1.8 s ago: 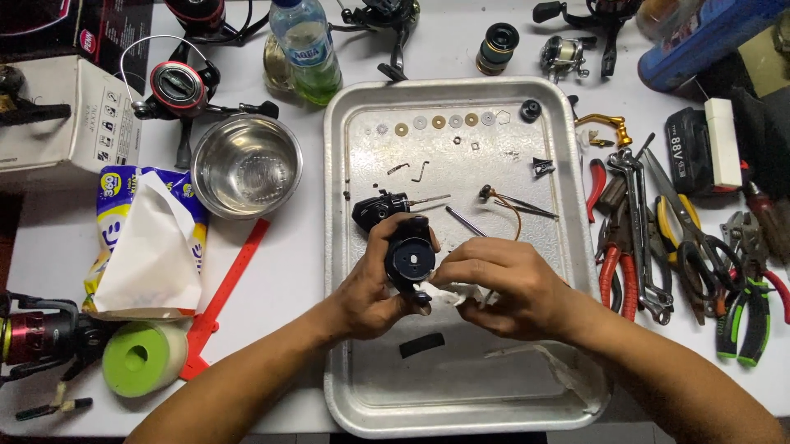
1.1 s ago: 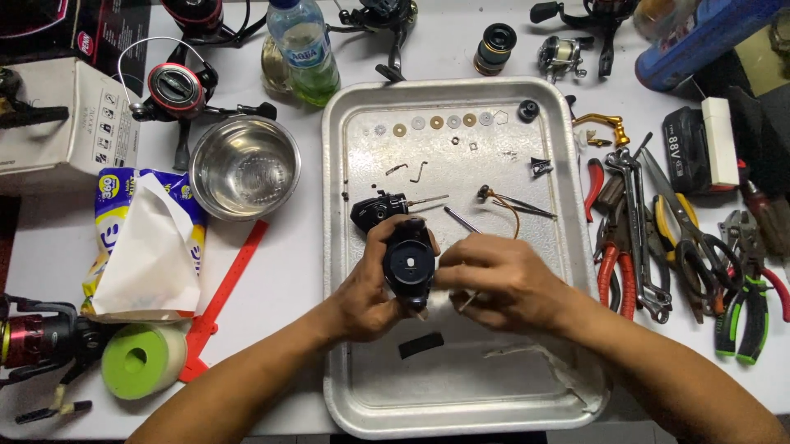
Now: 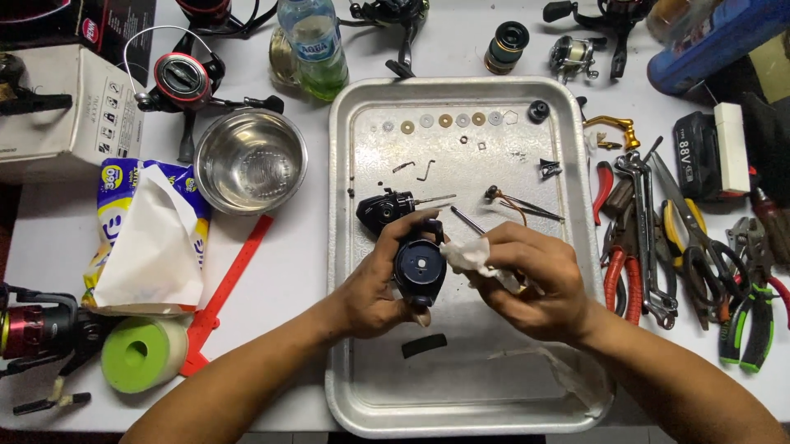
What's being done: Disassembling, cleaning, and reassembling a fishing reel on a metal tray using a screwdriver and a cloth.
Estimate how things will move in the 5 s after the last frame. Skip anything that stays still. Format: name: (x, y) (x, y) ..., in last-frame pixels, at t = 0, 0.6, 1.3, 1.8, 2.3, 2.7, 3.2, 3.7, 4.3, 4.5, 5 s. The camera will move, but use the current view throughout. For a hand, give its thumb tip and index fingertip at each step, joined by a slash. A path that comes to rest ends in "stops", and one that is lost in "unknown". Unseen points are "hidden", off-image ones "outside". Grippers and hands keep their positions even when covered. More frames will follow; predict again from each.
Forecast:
black reel rotor: (421, 265) (415, 270) (415, 271) (417, 271) (419, 259) (424, 245) (425, 244) (417, 234) (426, 244) (422, 240) (410, 232)
crumpled white tissue: (473, 258) (457, 312) (457, 307) (503, 307) (451, 303) (458, 287) (462, 284) (487, 258) (474, 262) (486, 254) (449, 253)
left hand: (430, 325)/(429, 210) (439, 309)/(423, 231) (439, 307)/(420, 237) (442, 292)/(421, 232) (437, 287)/(425, 218) (432, 280)/(420, 206) (434, 276)/(426, 208) (425, 267)/(410, 191) (437, 281)/(421, 210) (430, 278)/(405, 196) (410, 250)/(411, 206)
right hand: (470, 271)/(467, 264) (459, 308)/(437, 301) (457, 291)/(435, 293) (509, 309)/(479, 309) (461, 284)/(445, 290) (470, 289)/(453, 277) (467, 280)/(448, 272) (490, 263)/(477, 250) (467, 270)/(467, 257) (477, 266)/(473, 241) (474, 258)/(459, 245)

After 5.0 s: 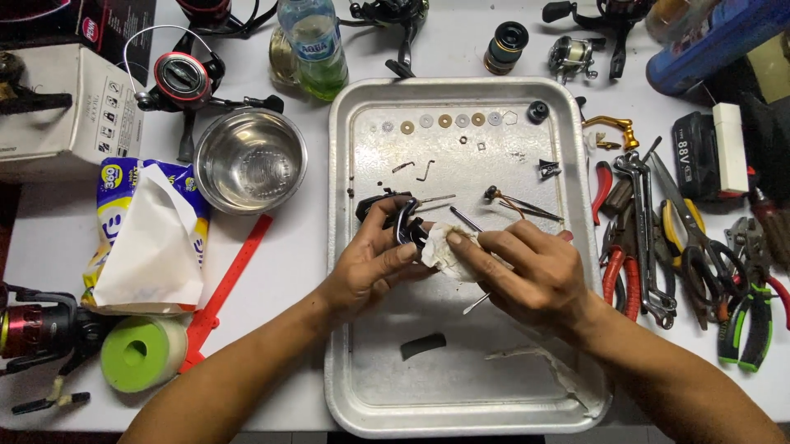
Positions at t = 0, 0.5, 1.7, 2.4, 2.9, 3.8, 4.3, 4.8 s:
black reel rotor: (410, 231) (409, 230) (429, 245) (437, 259) (446, 271) (446, 269) (437, 268) (435, 266)
crumpled white tissue: (448, 252) (458, 228) (488, 247) (480, 256) (451, 265) (473, 239) (469, 247) (473, 249)
left hand: (409, 249)/(411, 205) (394, 233)/(398, 192) (422, 275)/(416, 195) (423, 272)/(444, 217) (431, 280)/(447, 236) (436, 274)/(459, 228) (451, 297)/(449, 243) (454, 289)/(441, 239)
right hand: (473, 257)/(459, 243) (489, 241)/(466, 216) (486, 251)/(471, 243) (502, 255)/(479, 246) (462, 266)/(473, 249) (476, 239)/(473, 230) (468, 262)/(470, 225) (465, 270)/(463, 246)

